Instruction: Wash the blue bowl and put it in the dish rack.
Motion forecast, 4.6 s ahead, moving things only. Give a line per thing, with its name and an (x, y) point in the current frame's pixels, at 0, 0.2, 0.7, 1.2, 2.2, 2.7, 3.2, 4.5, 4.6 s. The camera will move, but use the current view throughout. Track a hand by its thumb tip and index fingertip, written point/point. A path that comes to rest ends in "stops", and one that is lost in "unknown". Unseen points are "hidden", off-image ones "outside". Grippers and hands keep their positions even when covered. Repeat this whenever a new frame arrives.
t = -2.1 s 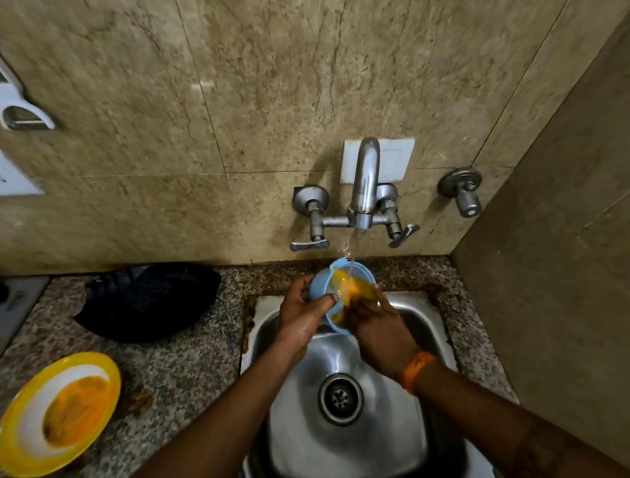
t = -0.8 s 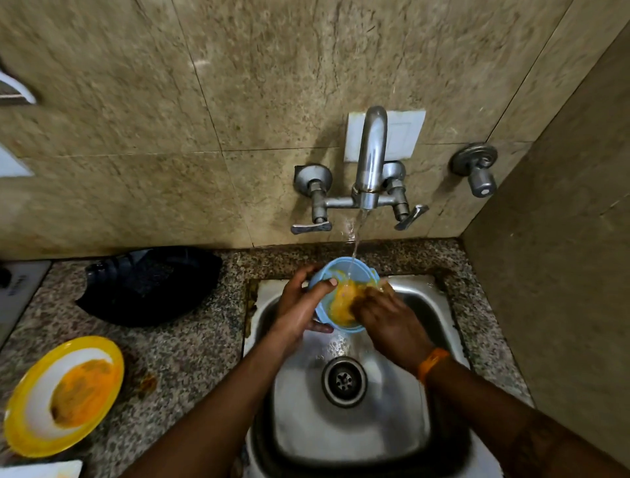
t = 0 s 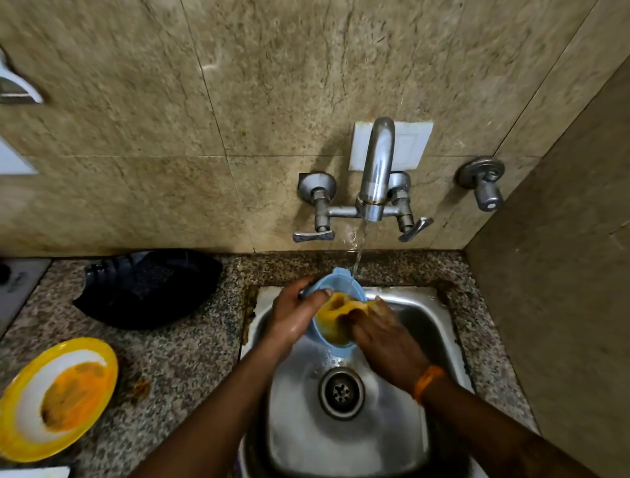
small blue bowl: (338, 310) (341, 294) (341, 307) (337, 307) (330, 373) (342, 366) (375, 286) (346, 292) (348, 292)
left hand: (328, 287)/(324, 276) (346, 298)/(322, 270) (334, 311)/(321, 288) (315, 293)/(320, 288) (305, 325)/(314, 350) (315, 321)/(324, 342) (358, 271)/(358, 268) (332, 279)/(328, 266) (335, 281)/(332, 269)
right hand: (358, 336)/(342, 317) (337, 338)/(326, 320) (327, 359)/(315, 338) (332, 350)/(319, 330) (359, 368)/(350, 363) (361, 361)/(359, 361) (358, 331)/(367, 295) (349, 328)/(333, 312) (362, 321)/(346, 305)

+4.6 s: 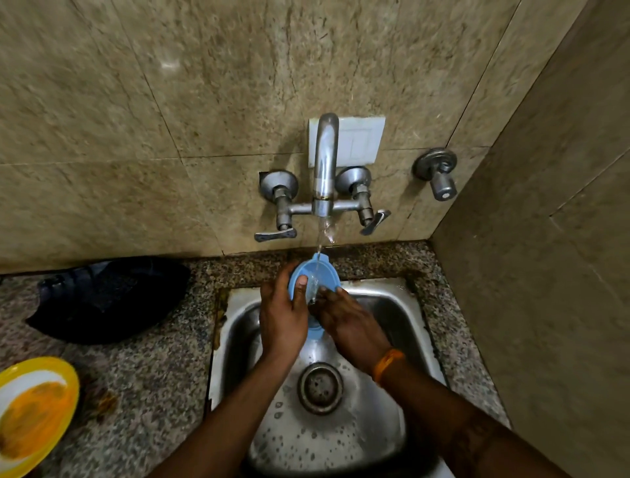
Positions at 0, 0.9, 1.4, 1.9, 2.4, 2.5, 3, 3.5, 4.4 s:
small blue bowl: (315, 289) (311, 277) (306, 290) (311, 309) (306, 285) (307, 286) (311, 282) (308, 293) (320, 317)
left hand: (301, 278)/(298, 267) (291, 264)/(291, 254) (295, 288)/(288, 264) (305, 280)/(301, 277) (293, 269)/(293, 270) (295, 265)/(294, 261) (296, 269)/(291, 256) (285, 265)/(298, 277) (289, 317)/(298, 307)
right hand: (331, 316)/(316, 302) (302, 331)/(292, 306) (318, 333)/(307, 317) (341, 339)/(321, 323) (321, 327)/(309, 317) (330, 326)/(316, 316) (322, 317)/(310, 308) (308, 319)/(319, 324) (341, 267)/(337, 291)

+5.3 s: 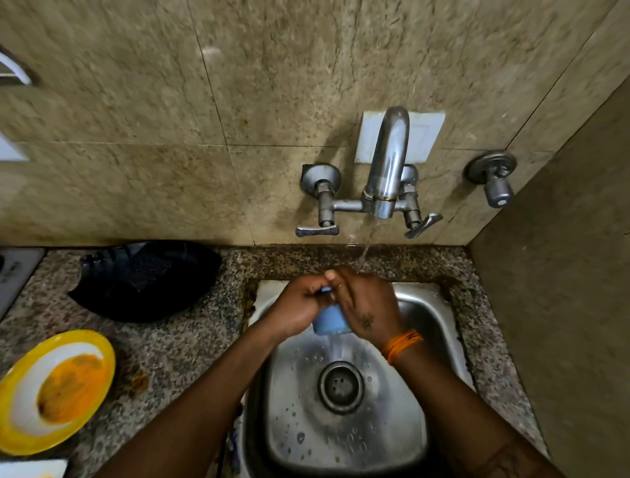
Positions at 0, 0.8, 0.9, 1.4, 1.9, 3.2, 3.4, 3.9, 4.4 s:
small blue bowl: (332, 311) (373, 298) (372, 296) (364, 293) (333, 282) (356, 320) (354, 271) (352, 301) (338, 290)
left hand: (338, 293)/(347, 293) (357, 247)/(353, 256) (352, 241)/(358, 259) (324, 280)/(338, 278) (315, 284)/(327, 282) (345, 283)/(362, 288) (332, 258)/(351, 264) (320, 296)/(342, 294) (301, 276)/(331, 283)
right hand: (338, 268)/(341, 284) (399, 250)/(387, 287) (405, 249)/(398, 290) (385, 259)/(367, 265) (331, 317)/(319, 290) (347, 285)/(357, 277) (331, 313)/(338, 273) (323, 330)/(336, 286) (330, 334)/(342, 285)

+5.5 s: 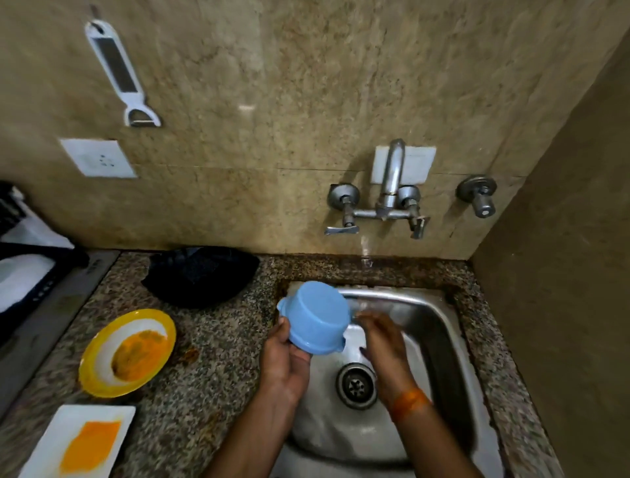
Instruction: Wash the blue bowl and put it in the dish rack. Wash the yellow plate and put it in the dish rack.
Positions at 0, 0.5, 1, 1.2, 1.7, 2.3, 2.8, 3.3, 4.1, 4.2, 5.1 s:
small blue bowl: (316, 316) (219, 318) outside outside outside outside stops
round yellow-rimmed plate: (128, 353) (128, 353) (128, 353) (128, 353) (128, 353) (128, 353) (128, 353) (128, 353) (128, 353) (129, 351) (264, 308)
square white plate: (82, 445) (82, 445) (82, 445) (82, 445) (82, 445) (82, 445) (90, 450) (112, 440) (106, 433) stops
left hand: (293, 319)/(299, 308) (172, 338)/(153, 320) outside outside outside outside (31, 474)/(35, 473) (50, 467)/(59, 463) (77, 387)/(78, 401) (91, 367)/(85, 393) (233, 328)/(234, 315)
right hand: (357, 316)/(358, 311) (206, 320)/(222, 303) outside outside outside (44, 359)/(35, 362) (139, 372)/(131, 377) (207, 371)/(199, 371) (178, 359)/(166, 362) (177, 353)/(164, 358) (336, 297)/(332, 290)

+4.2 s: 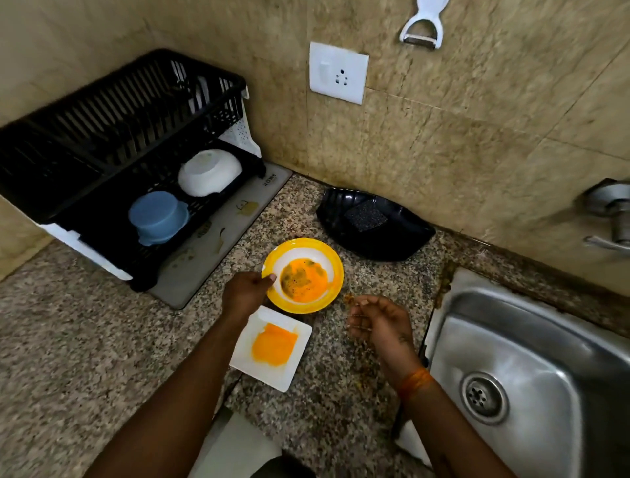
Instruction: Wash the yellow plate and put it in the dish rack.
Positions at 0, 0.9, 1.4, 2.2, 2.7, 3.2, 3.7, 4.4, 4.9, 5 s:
round yellow-rimmed plate: (303, 275) (456, 294) (612, 333) (606, 319) (592, 335) (621, 338) (598, 306) (557, 322) (558, 315) (569, 305)
left hand: (273, 276)/(267, 296) (423, 302)/(429, 290) (577, 337)/(579, 311) (574, 311)/(575, 301) (568, 322)/(577, 314) (588, 327)/(597, 308) (563, 305)/(573, 285) (550, 300)/(534, 294) (543, 297)/(540, 289) (575, 312)/(558, 296)
right hand: (363, 302)/(353, 303) (579, 327)/(579, 318) outside (590, 374)/(611, 334) (597, 389)/(608, 330) (579, 381)/(599, 327) (560, 379)/(580, 338) (603, 380)/(583, 346) (593, 362)/(569, 339) (573, 344)/(554, 328)

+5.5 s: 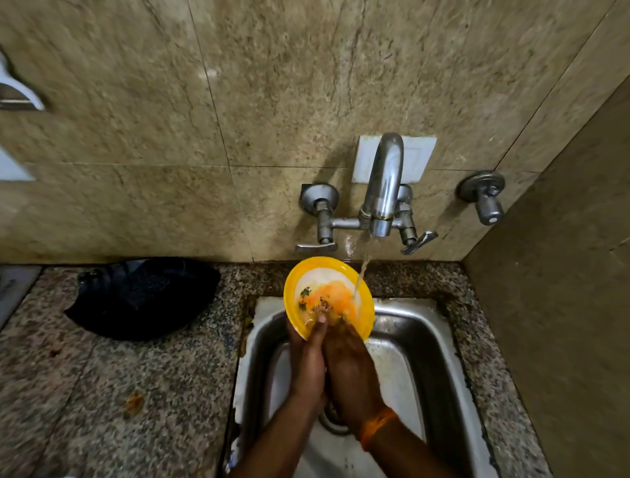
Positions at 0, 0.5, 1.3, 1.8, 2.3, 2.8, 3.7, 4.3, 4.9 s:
round yellow-rimmed plate: (329, 303) (325, 309) (325, 342) (323, 380) (351, 338) (364, 310) (357, 295) (352, 299) (347, 309)
left hand: (319, 315)/(314, 310) (315, 324)/(312, 311) (290, 303)/(309, 315) (296, 327)/(293, 329) (320, 307)/(337, 318) (334, 285)/(344, 286) (331, 276)/(340, 276) (330, 282)/(340, 271) (325, 279)/(317, 274)
right hand: (331, 356)/(319, 333) (337, 361)/(322, 341) (341, 376)/(334, 358) (343, 398)/(342, 376) (355, 389)/(351, 366) (330, 370)/(338, 313) (337, 336)/(354, 297) (353, 359)/(346, 316) (376, 350)/(347, 328)

